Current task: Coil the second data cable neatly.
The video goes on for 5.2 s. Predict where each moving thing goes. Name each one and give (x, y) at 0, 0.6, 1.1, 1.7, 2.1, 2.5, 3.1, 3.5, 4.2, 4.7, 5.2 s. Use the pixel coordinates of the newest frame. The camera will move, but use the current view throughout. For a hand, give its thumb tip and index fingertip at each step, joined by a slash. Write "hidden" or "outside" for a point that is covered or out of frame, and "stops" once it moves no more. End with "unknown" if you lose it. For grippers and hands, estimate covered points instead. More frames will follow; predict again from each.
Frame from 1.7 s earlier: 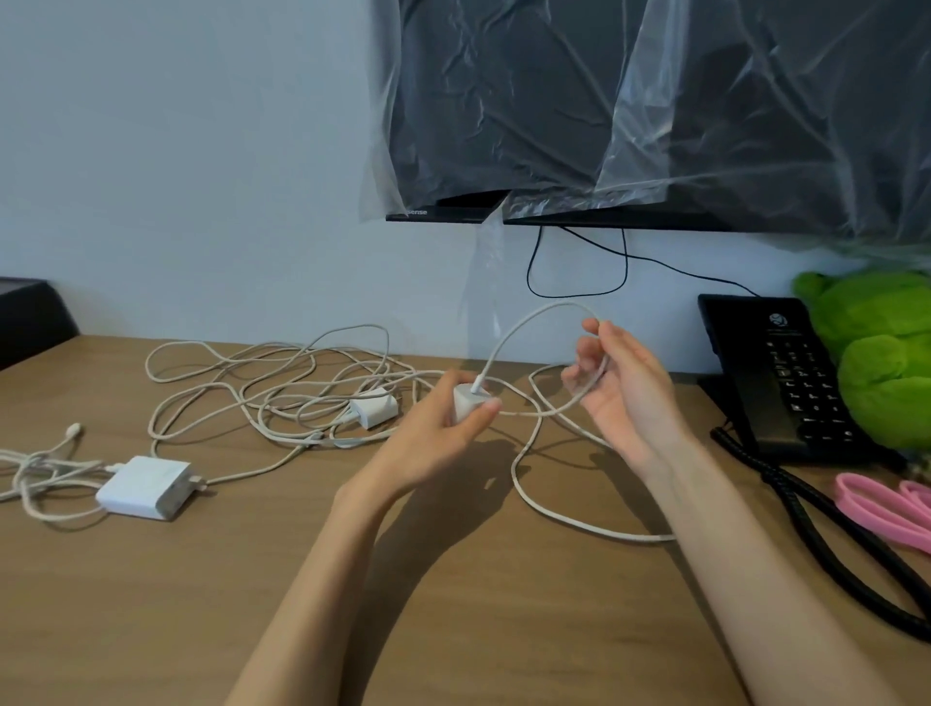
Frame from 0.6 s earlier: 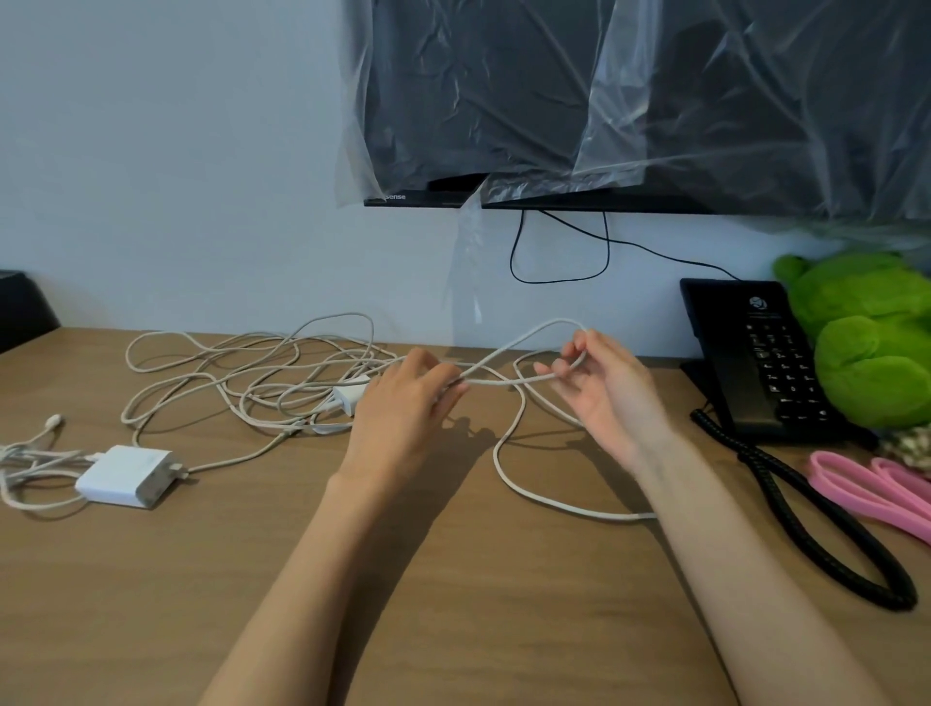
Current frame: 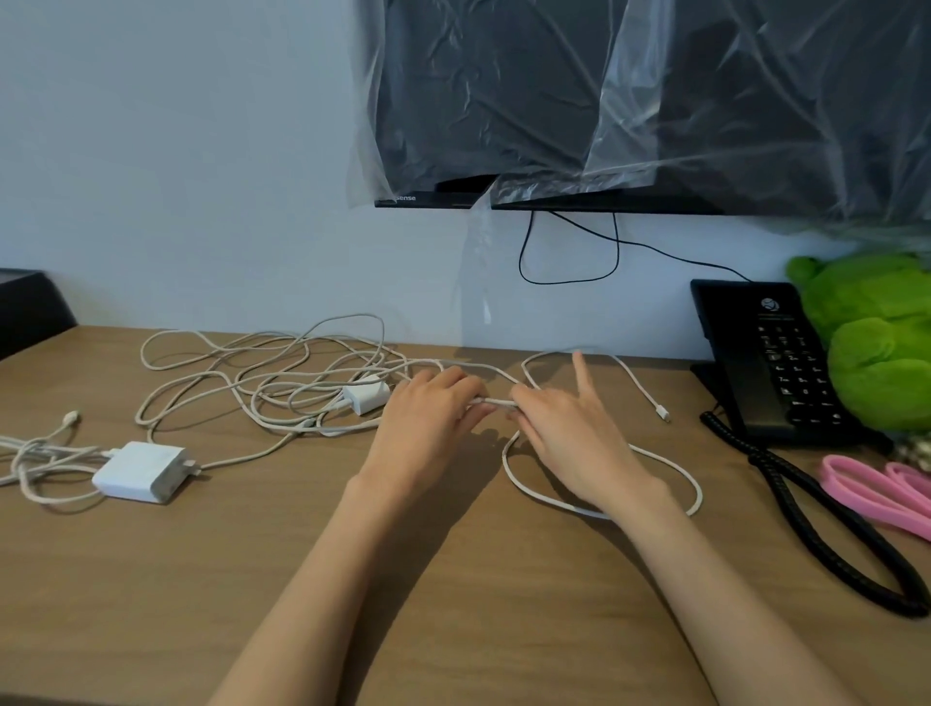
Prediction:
white data cable with small charger plug: (492, 402) (471, 393) (464, 397) (471, 399) (503, 332) (576, 309) (561, 382) (545, 390) (621, 373) (620, 403) (576, 399)
left hand: (492, 402)/(477, 403) (458, 390)/(471, 376) (450, 398)/(446, 399) (486, 402)/(474, 392) (470, 378)/(476, 372) (425, 369)/(429, 386) (521, 397)/(525, 412) (541, 424)/(542, 434) (505, 416)/(501, 434) (413, 365)/(398, 382) (487, 377)/(479, 403)
right hand: (514, 410)/(517, 416) (536, 375)/(532, 397) (567, 367)/(550, 375) (499, 398)/(503, 430) (554, 332)/(545, 368) (623, 315)/(595, 327) (585, 344)/(555, 365) (556, 349)/(526, 367) (635, 326)/(628, 337) (630, 335)/(625, 356) (530, 357)/(519, 354)

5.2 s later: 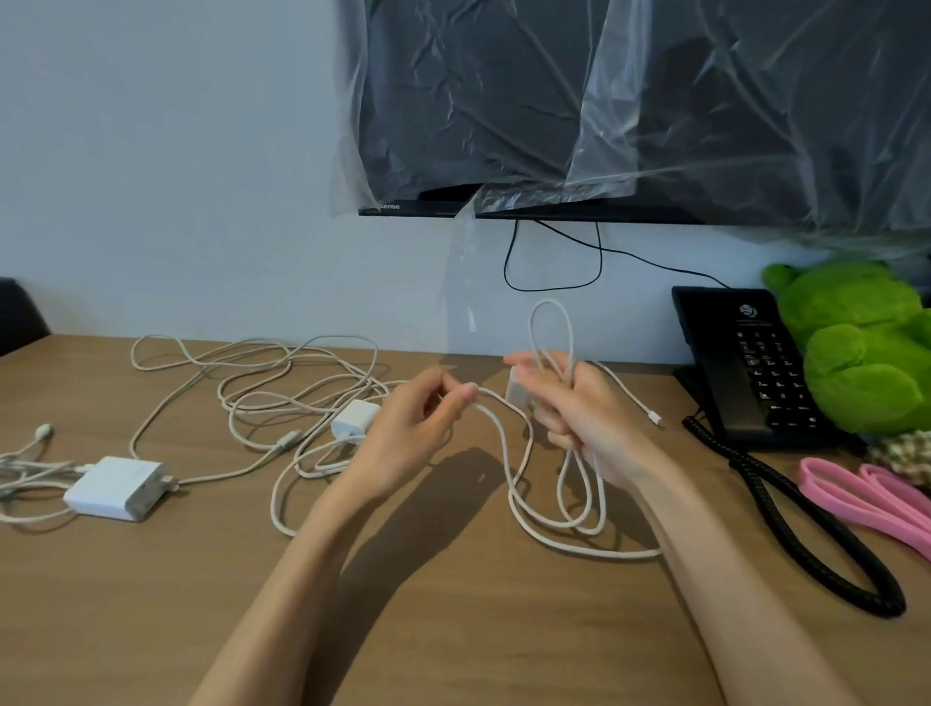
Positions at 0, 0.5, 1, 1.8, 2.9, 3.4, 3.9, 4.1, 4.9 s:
white data cable with small charger plug: (560, 408) (518, 408) (523, 403) (475, 407) (532, 373) (560, 410) (538, 423) (537, 426) (600, 423)
left hand: (472, 386)/(465, 413) (455, 367)/(458, 373) (497, 426)/(490, 375) (413, 395)/(435, 344) (447, 384)/(452, 375) (476, 382)/(486, 414) (518, 422)/(502, 467) (522, 422)/(515, 465) (423, 376)/(378, 424)
right hand: (514, 366)/(504, 363) (489, 396)/(485, 426) (518, 369)/(524, 410) (472, 437)/(499, 432) (539, 349)/(527, 391) (580, 352)/(552, 372) (531, 355)/(521, 380) (529, 355)/(520, 382) (578, 349)/(568, 372)

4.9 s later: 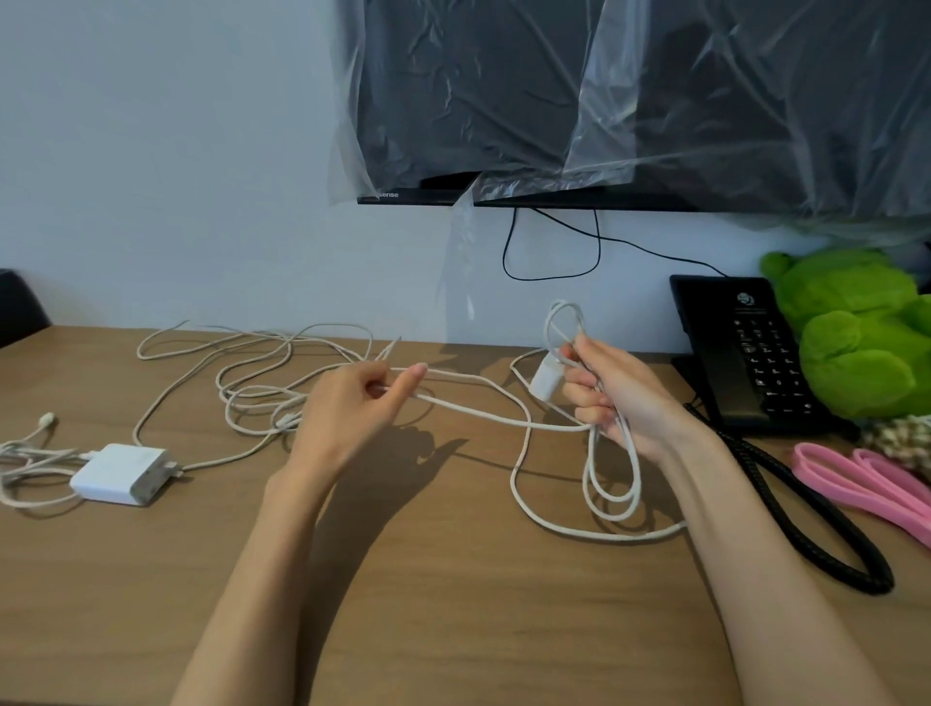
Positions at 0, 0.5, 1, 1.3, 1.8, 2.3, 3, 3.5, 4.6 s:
white data cable with small charger plug: (596, 408) (589, 424) (555, 444) (545, 448) (553, 445) (571, 438) (538, 408) (587, 407) (548, 441)
left hand: (422, 363)/(378, 410) (480, 409)/(488, 412) (494, 423)/(478, 419) (494, 422)/(482, 416) (472, 394)/(473, 411) (475, 395)/(494, 395) (423, 356)/(428, 373) (379, 342)/(396, 380) (510, 414)/(506, 431)
right hand: (576, 336)/(565, 358) (563, 343)/(560, 363) (512, 372)/(511, 401) (514, 375)/(507, 400) (513, 375)/(515, 401) (531, 358)/(526, 385) (509, 372)/(521, 410) (588, 308)/(581, 344) (513, 373)/(499, 396)

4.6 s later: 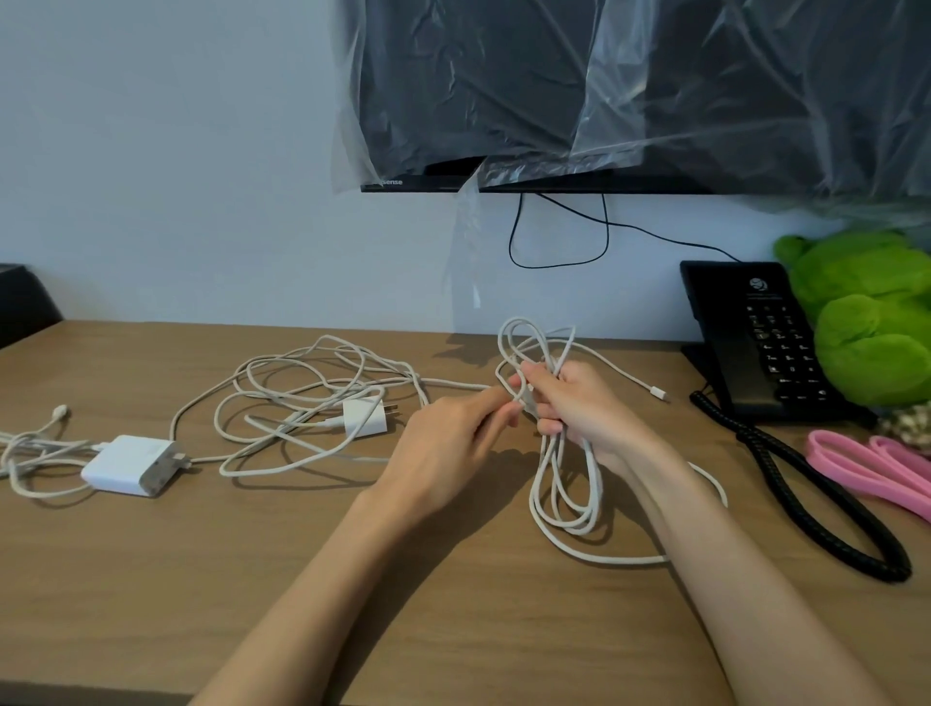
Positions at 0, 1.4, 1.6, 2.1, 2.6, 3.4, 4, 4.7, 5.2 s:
white data cable with small charger plug: (556, 429) (603, 405) (617, 392) (552, 363) (546, 379) (561, 384) (561, 416) (548, 435) (537, 441)
left hand: (517, 402)/(513, 419) (441, 399)/(420, 423) (414, 381)/(401, 395) (469, 361)/(460, 372) (493, 336)/(471, 336) (478, 314)/(475, 310) (450, 402)/(473, 361) (478, 456)/(488, 348) (478, 427)/(477, 408)
right hand: (520, 361)/(506, 385) (566, 325)/(569, 355) (583, 319)/(584, 351) (516, 336)/(500, 364) (494, 339)/(474, 358) (493, 327)/(531, 362) (485, 366)/(510, 393) (477, 429)/(516, 443) (478, 455)/(520, 459)

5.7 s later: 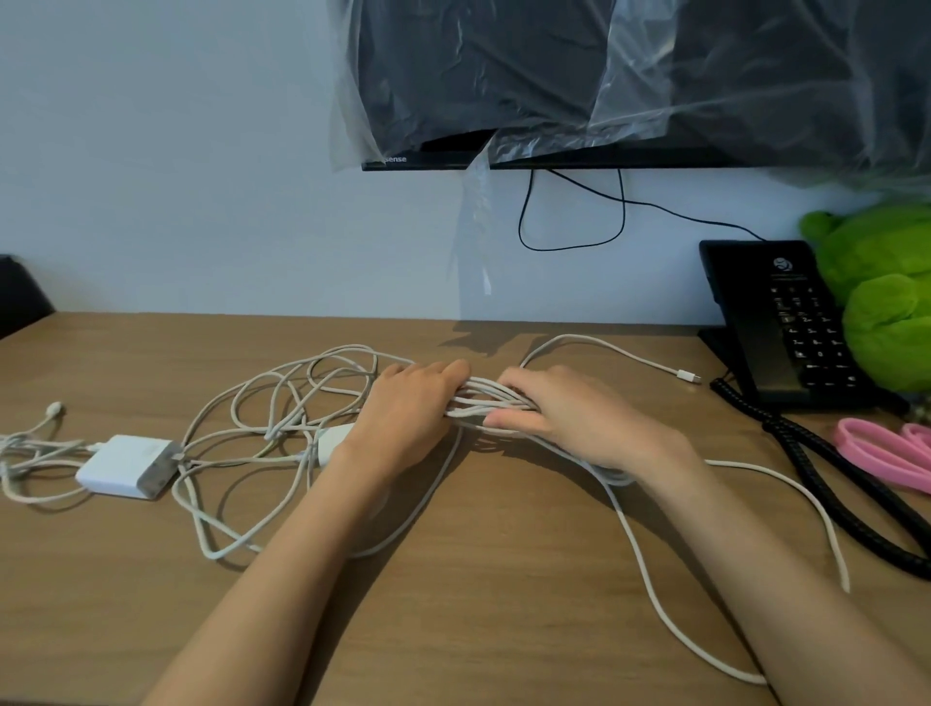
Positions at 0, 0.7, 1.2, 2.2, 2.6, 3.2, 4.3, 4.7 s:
white data cable with small charger plug: (509, 405) (565, 375) (596, 386) (562, 415) (566, 406) (541, 420) (536, 434) (565, 400)
left hand: (462, 391)/(459, 386) (419, 340)/(421, 347) (436, 350)/(452, 366) (525, 409)/(527, 441) (494, 384)/(506, 410) (496, 347)/(507, 381) (487, 363)/(484, 343) (489, 395)/(495, 419)
right hand: (481, 418)/(506, 410) (536, 343)/(541, 368) (582, 318)/(574, 338) (512, 376)/(516, 407) (539, 359)/(531, 366) (537, 407)/(525, 400) (492, 398)/(496, 421) (540, 352)/(534, 369)

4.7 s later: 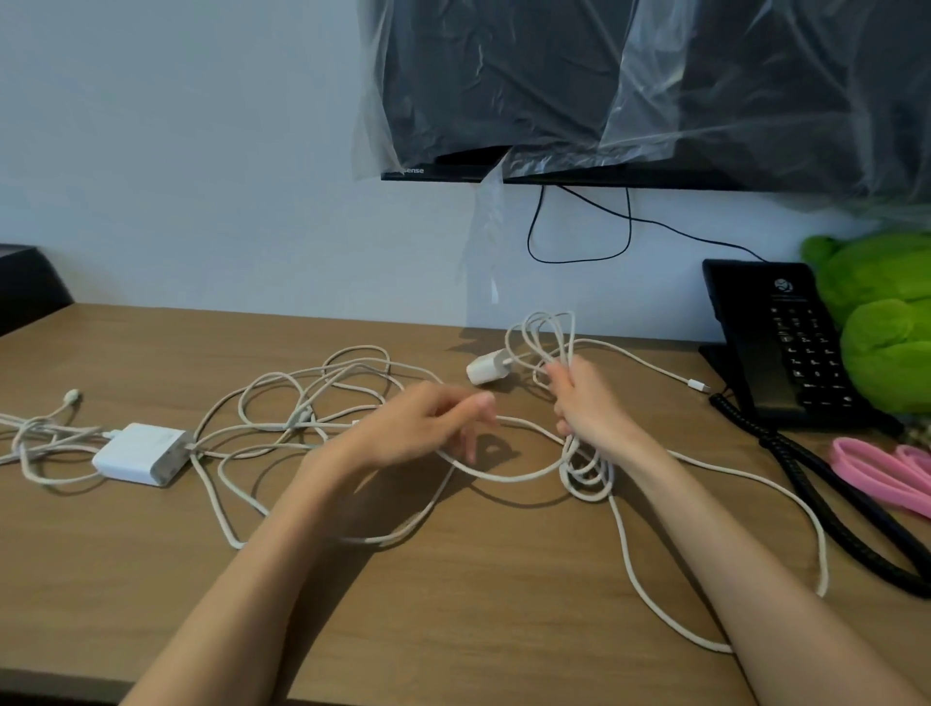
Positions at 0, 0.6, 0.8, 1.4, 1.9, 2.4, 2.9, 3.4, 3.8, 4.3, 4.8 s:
white data cable with small charger plug: (567, 408) (585, 401) (563, 416) (540, 436) (566, 416) (567, 412) (582, 401) (567, 417) (555, 426) (573, 411) (587, 410)
left hand: (494, 398)/(499, 422) (469, 387)/(450, 393) (496, 417)/(484, 415) (516, 427)/(507, 417) (450, 377)/(449, 386) (453, 357)/(453, 370) (424, 355)/(431, 374) (490, 384)/(486, 404) (508, 400)/(508, 423) (509, 421)/(514, 447) (514, 453)/(526, 459)
right hand: (544, 360)/(538, 377) (562, 349)/(557, 365) (529, 366)/(529, 380) (502, 398)/(492, 404) (516, 384)/(521, 395) (517, 382)/(509, 393) (557, 354)/(546, 360) (526, 384)/(521, 409) (509, 393)/(507, 410) (542, 388)/(544, 392) (566, 386)/(544, 387)

